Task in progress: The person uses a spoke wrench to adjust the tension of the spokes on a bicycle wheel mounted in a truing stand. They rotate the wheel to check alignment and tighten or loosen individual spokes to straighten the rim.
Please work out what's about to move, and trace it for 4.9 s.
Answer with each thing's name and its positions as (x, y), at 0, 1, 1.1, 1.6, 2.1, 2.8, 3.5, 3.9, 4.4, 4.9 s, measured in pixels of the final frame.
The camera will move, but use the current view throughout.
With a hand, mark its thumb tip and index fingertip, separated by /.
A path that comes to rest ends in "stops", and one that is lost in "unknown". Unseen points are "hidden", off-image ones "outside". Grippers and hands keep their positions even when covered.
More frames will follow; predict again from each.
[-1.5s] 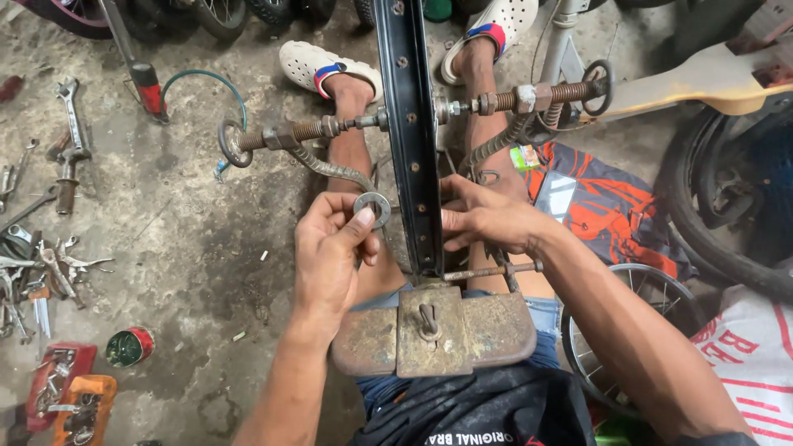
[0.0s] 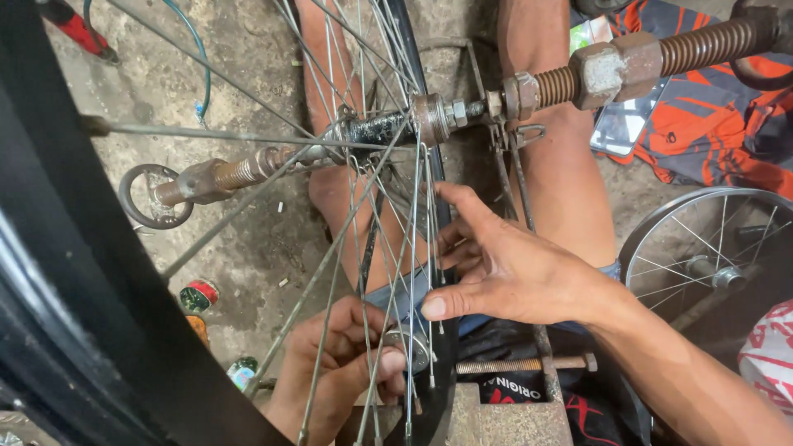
round metal spoke wrench: (406, 349) (428, 344) (428, 342) (427, 344) (430, 346) (425, 349) (430, 347) (435, 345) (435, 342) (415, 342)
left hand: (398, 357)/(391, 338) (430, 350)/(433, 321) (433, 348)/(431, 323) (428, 351)/(418, 329) (436, 348)/(415, 337) (418, 349)/(417, 336) (426, 358)/(427, 336) (431, 351)/(429, 331) (443, 345)/(438, 315) (404, 343)/(400, 333)

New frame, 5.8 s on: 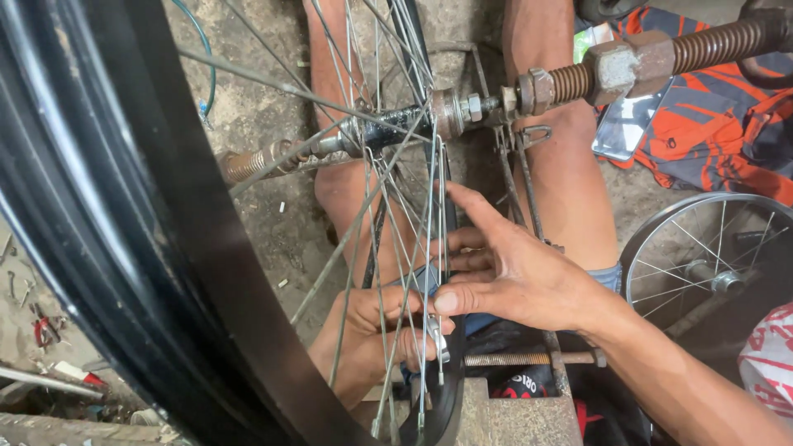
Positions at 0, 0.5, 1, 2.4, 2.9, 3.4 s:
left hand: (432, 343)/(441, 329) (435, 348)/(433, 325) (443, 349)/(450, 307) (422, 339)/(430, 312) (416, 315)/(429, 302) (420, 324)/(423, 325)
right hand: (441, 307)/(442, 190) (436, 308)/(440, 186) (436, 311)/(438, 186) (471, 331)/(433, 198) (469, 337)/(434, 193) (467, 338)/(427, 189)

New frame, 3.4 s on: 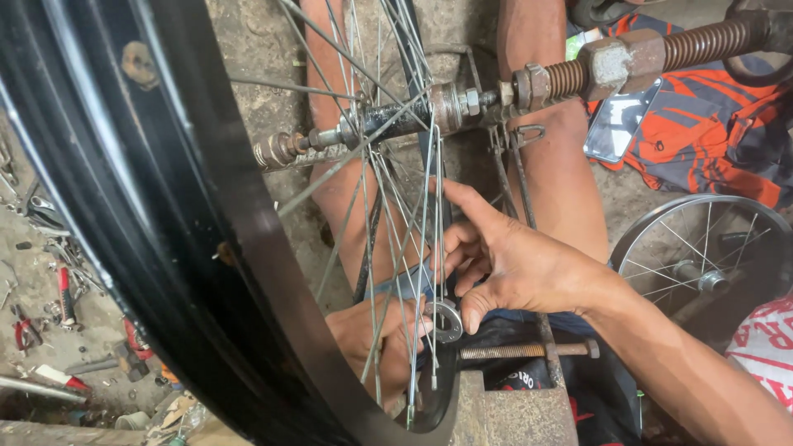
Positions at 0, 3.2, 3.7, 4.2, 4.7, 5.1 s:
black-rimmed spoked bicycle wheel: (398, 120) (396, 117) (385, 110) (391, 123) stops
right hand: (465, 333)/(428, 186) (457, 327)/(427, 190) (452, 332)/(424, 185) (443, 344)/(446, 279) (451, 343)/(419, 310) (440, 345)/(426, 304)

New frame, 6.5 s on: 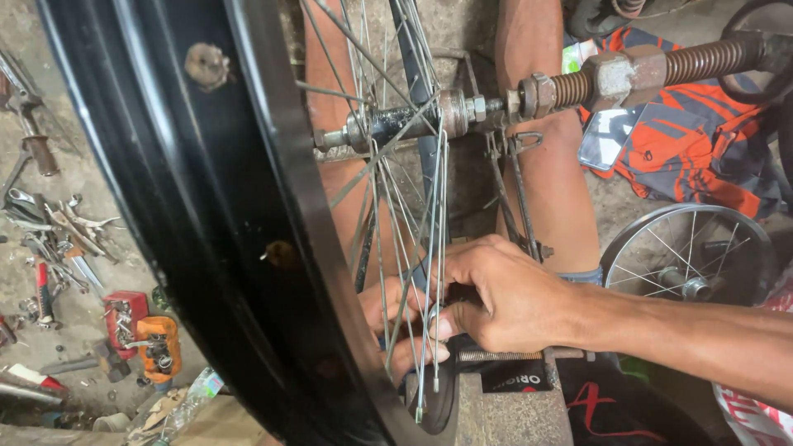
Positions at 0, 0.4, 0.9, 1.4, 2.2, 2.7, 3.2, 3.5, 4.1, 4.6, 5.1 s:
left hand: (442, 345)/(429, 322) (433, 341)/(435, 320) (428, 339)/(434, 315) (427, 339)/(425, 315) (413, 327)/(402, 318) (397, 323)/(401, 322) (388, 367)/(401, 348) (388, 405)/(423, 371) (400, 437)/(419, 418) unknown
right hand: (440, 334)/(428, 306) (446, 327)/(439, 303) (431, 326)/(454, 306) (425, 322)/(462, 315) (429, 315)/(463, 313) (428, 323)/(464, 310) (464, 347)/(456, 339) (462, 324)/(467, 321) (455, 320)/(477, 328) (448, 308)/(475, 327) (451, 330)/(481, 334)

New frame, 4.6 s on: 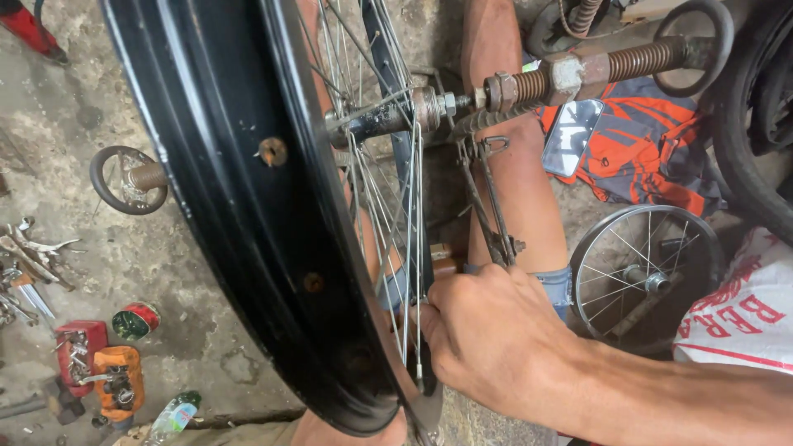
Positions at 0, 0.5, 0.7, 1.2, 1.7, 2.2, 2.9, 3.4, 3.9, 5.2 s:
round metal spoke wrench: hidden (420, 319) (426, 319) (432, 327) (436, 327) (442, 329) (414, 314) (354, 293) (392, 314) (425, 319)
right hand: (426, 313)/(454, 331) (430, 336)/(460, 338) (432, 336)/(466, 338) (433, 326)/(449, 319) (426, 305)/(444, 308) (427, 295)/(446, 304) (431, 289)/(451, 299) (436, 308)/(440, 311) (449, 268)/(450, 274) (441, 325)/(448, 309)

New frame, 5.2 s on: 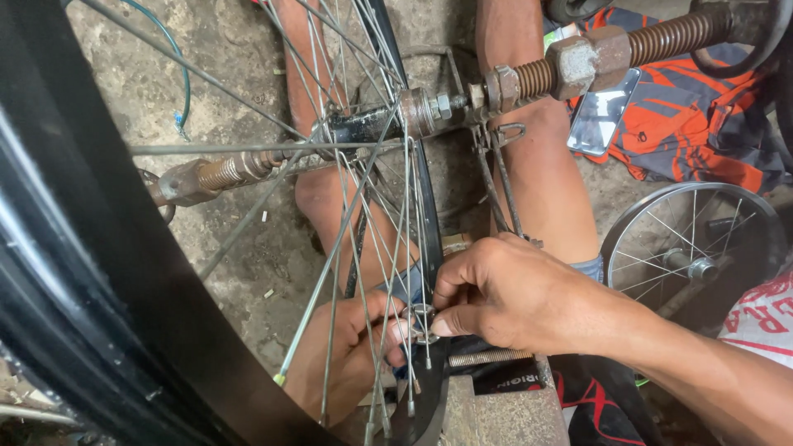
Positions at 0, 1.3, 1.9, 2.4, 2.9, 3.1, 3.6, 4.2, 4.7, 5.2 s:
round metal spoke wrench: (419, 323) (415, 329) (420, 331) (424, 331) (420, 312) (420, 314) (423, 328) (425, 335) (427, 333) (430, 339)
left hand: (406, 329)/(411, 333) (404, 336)/(396, 332) (408, 345)/(405, 335) (415, 340)/(417, 337) (410, 323)/(410, 334) (413, 333)/(409, 339) (420, 340)/(429, 337) (414, 343)/(415, 337) (412, 339)/(400, 334) (406, 333)/(394, 332)
right hand: (432, 331)/(441, 313) (458, 312)/(458, 306) (460, 309)/(460, 306) (427, 308)/(434, 315) (427, 292)/(443, 291) (427, 296)/(445, 294) (421, 319)/(428, 307) (424, 335)/(430, 313) (422, 336)/(437, 309) (412, 332)/(412, 280)

